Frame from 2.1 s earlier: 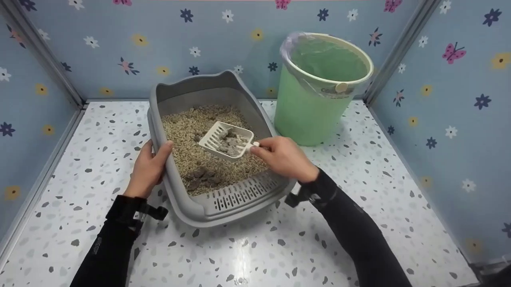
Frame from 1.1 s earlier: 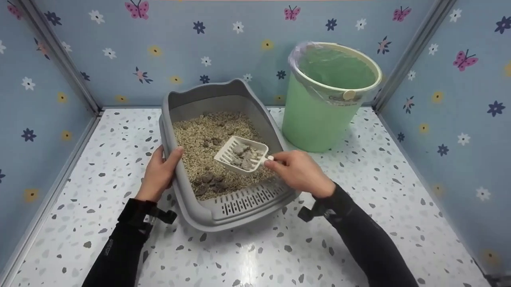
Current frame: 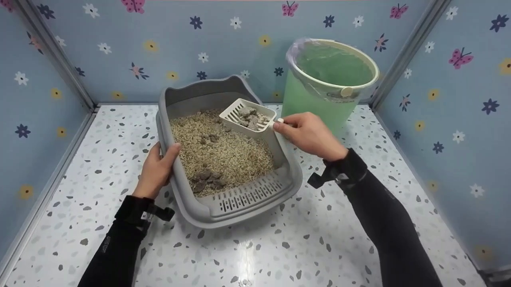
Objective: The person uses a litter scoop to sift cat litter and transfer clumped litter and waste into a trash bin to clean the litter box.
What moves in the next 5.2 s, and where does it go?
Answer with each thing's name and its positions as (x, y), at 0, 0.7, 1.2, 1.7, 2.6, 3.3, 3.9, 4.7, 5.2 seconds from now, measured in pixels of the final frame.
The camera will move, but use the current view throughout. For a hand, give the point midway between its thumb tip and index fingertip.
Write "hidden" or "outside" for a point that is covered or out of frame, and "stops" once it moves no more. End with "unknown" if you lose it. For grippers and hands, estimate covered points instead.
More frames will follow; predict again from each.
white slotted litter scoop: (248, 116) (310, 55) (336, 60) (335, 63) (334, 60) (280, 70) (244, 115) (254, 132) (248, 127)
bunch of gray litter clumps: (253, 119) (313, 56) (337, 63) (339, 65) hidden hidden hidden hidden hidden
right hand: (272, 128) (326, 71) (351, 72) (349, 71) (350, 54) (300, 68) (261, 111) (245, 105) (242, 102)

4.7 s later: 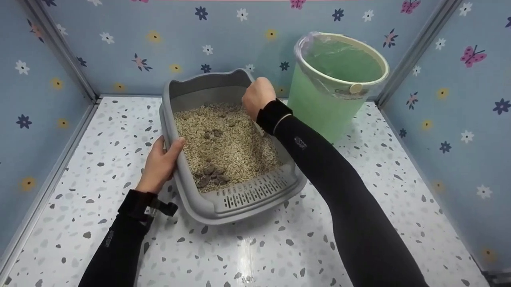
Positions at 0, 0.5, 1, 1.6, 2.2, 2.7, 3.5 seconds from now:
white slotted litter scoop: (259, 128) (253, 122) (246, 122) (236, 114) (219, 125) (206, 132) (199, 134)
small bunch of gray litter clumps: (213, 134) (213, 134) (213, 134) (213, 134) (213, 134) (203, 133) (200, 133)
right hand: (250, 100) (247, 96) (245, 95) (238, 95) (225, 112) (213, 125) (212, 128)

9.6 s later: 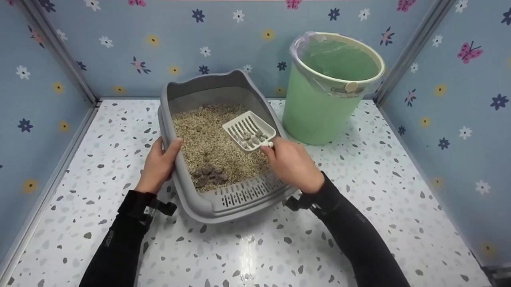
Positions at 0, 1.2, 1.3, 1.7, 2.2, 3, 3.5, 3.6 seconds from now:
white slotted litter scoop: (249, 131) (249, 137) (246, 130) (256, 111) (313, 53) (339, 53) (336, 42) hidden
small bunch of gray litter clumps: (253, 139) (253, 144) (250, 136) (259, 118) (314, 59) (341, 68) hidden hidden
right hand: (257, 140) (260, 151) (257, 147) (266, 127) (318, 74) (351, 75) (354, 57) unknown

